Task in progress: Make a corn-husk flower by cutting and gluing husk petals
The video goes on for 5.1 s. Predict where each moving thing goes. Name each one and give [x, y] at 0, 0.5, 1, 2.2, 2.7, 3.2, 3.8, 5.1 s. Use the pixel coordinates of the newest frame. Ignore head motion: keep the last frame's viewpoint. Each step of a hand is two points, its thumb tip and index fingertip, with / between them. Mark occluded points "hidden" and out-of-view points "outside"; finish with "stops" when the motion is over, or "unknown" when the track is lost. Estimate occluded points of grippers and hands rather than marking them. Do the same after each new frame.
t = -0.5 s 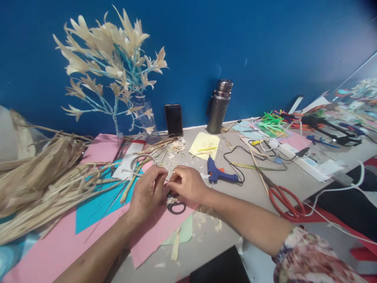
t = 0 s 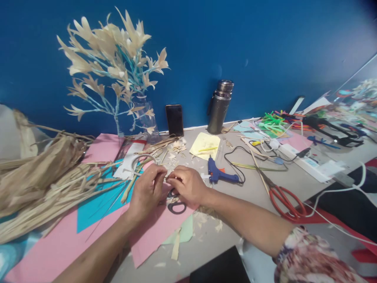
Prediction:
thin wire flower stem: [166, 178] [167, 178] [168, 178] [166, 178] [166, 179] [165, 179] [164, 180] [169, 168]
right hand: [168, 180]/[168, 185] [170, 181]/[170, 182] [170, 180]/[172, 181] [172, 179]/[169, 181] [172, 180]/[169, 182] [172, 180]/[169, 183] [171, 182]/[167, 184] [205, 149]/[202, 150]

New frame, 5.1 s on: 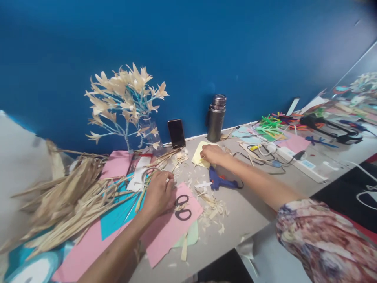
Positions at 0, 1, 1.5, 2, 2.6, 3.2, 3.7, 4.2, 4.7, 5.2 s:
thin wire flower stem: [175, 178] [194, 161] [166, 184] [168, 187] [167, 188] [170, 188] [171, 188] [168, 189] [166, 188] [163, 190]
thin yellow strip: hidden [222, 137] [243, 156] [244, 174] [241, 176] stops
left hand: [172, 179]/[174, 182] [191, 157]/[192, 160] [167, 179]/[165, 184] [166, 181]/[166, 185] [169, 187]/[168, 191] [172, 190]/[169, 195] [173, 191]/[172, 195] [165, 189]/[164, 192] [166, 188]/[163, 193] [163, 188]/[160, 194]
right hand: [206, 157]/[204, 159] [224, 131]/[224, 133] [241, 150]/[238, 149] [254, 183]/[263, 192] [170, 186]/[172, 186] [171, 188]/[173, 188] [172, 188]/[174, 187] [176, 186]/[175, 187] [198, 157]/[197, 161] [195, 155]/[196, 157]

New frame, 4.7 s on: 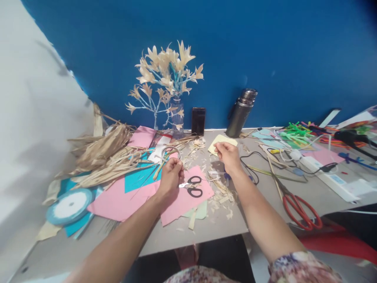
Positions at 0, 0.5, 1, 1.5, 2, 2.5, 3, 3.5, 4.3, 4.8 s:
blue hot glue gun: [233, 173] [233, 173] [233, 173] [231, 171] [241, 160] [238, 166] [270, 148] [220, 153] [231, 146] hidden
thin wire flower stem: [184, 164] [181, 164] [180, 161] [185, 165] [185, 165] [210, 151] [214, 149] [192, 155] [188, 157] [189, 159]
left hand: [184, 163]/[180, 167] [182, 162]/[178, 167] [180, 160]/[178, 166] [186, 163]/[182, 169] [185, 163]/[183, 168] [209, 154]/[208, 157] [212, 151]/[212, 155] [193, 157]/[191, 160] [187, 156]/[185, 159] [188, 156]/[186, 161]
right hand: [217, 143]/[215, 148] [214, 143]/[213, 145] [245, 149]/[245, 154] [236, 179]/[235, 173] [244, 170]/[241, 164] [242, 173]/[238, 165] [273, 150]/[254, 153] [214, 162]/[213, 162] [224, 152]/[226, 151] unknown

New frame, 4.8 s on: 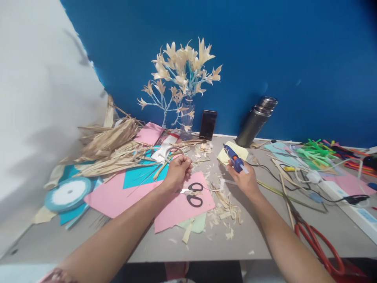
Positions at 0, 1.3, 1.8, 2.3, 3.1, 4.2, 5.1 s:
blue hot glue gun: hidden [219, 178] [220, 177] [222, 176] [228, 167] hidden [237, 181]
left hand: [193, 160]/[189, 165] [199, 165]/[198, 169] [200, 168]/[199, 171] [200, 169]/[199, 171] [198, 167]/[196, 169] [197, 166]/[194, 168] [200, 170]/[196, 170]

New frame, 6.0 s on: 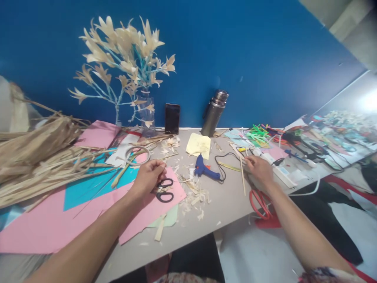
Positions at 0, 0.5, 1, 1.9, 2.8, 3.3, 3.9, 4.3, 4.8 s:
thin wire flower stem: [167, 164] [166, 164] [166, 163] [164, 159] [162, 159] stops
small corn-husk petal: hidden hidden hidden [171, 146] [173, 147] [164, 158] [165, 159] stops
left hand: [168, 166]/[164, 168] [167, 166]/[164, 168] [167, 166]/[163, 169] [165, 167]/[162, 168] [161, 162]/[158, 165] [161, 161]/[158, 162] [162, 159]/[162, 161] [161, 157]/[159, 159] [163, 159]/[160, 162]
right hand: [248, 160]/[245, 159] [283, 159]/[280, 158] [253, 144]/[252, 148] [174, 150]/[173, 150] [176, 147]/[175, 149] [168, 160]/[165, 162] [165, 162]/[168, 165] [168, 161]/[171, 164] [167, 165]/[167, 160]

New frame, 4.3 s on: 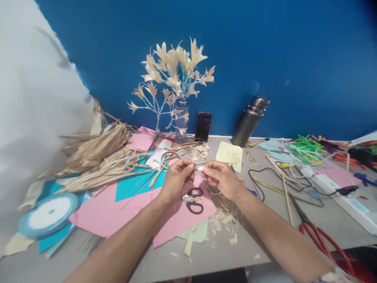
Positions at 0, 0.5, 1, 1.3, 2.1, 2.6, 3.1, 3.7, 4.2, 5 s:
left hand: [197, 165]/[193, 166] [198, 168]/[194, 169] [202, 174]/[198, 175] [204, 175]/[200, 176] [202, 171]/[199, 175] [201, 172]/[200, 175] [201, 173]/[203, 177] [201, 170]/[199, 174] [205, 174]/[201, 178] [203, 173]/[201, 176]

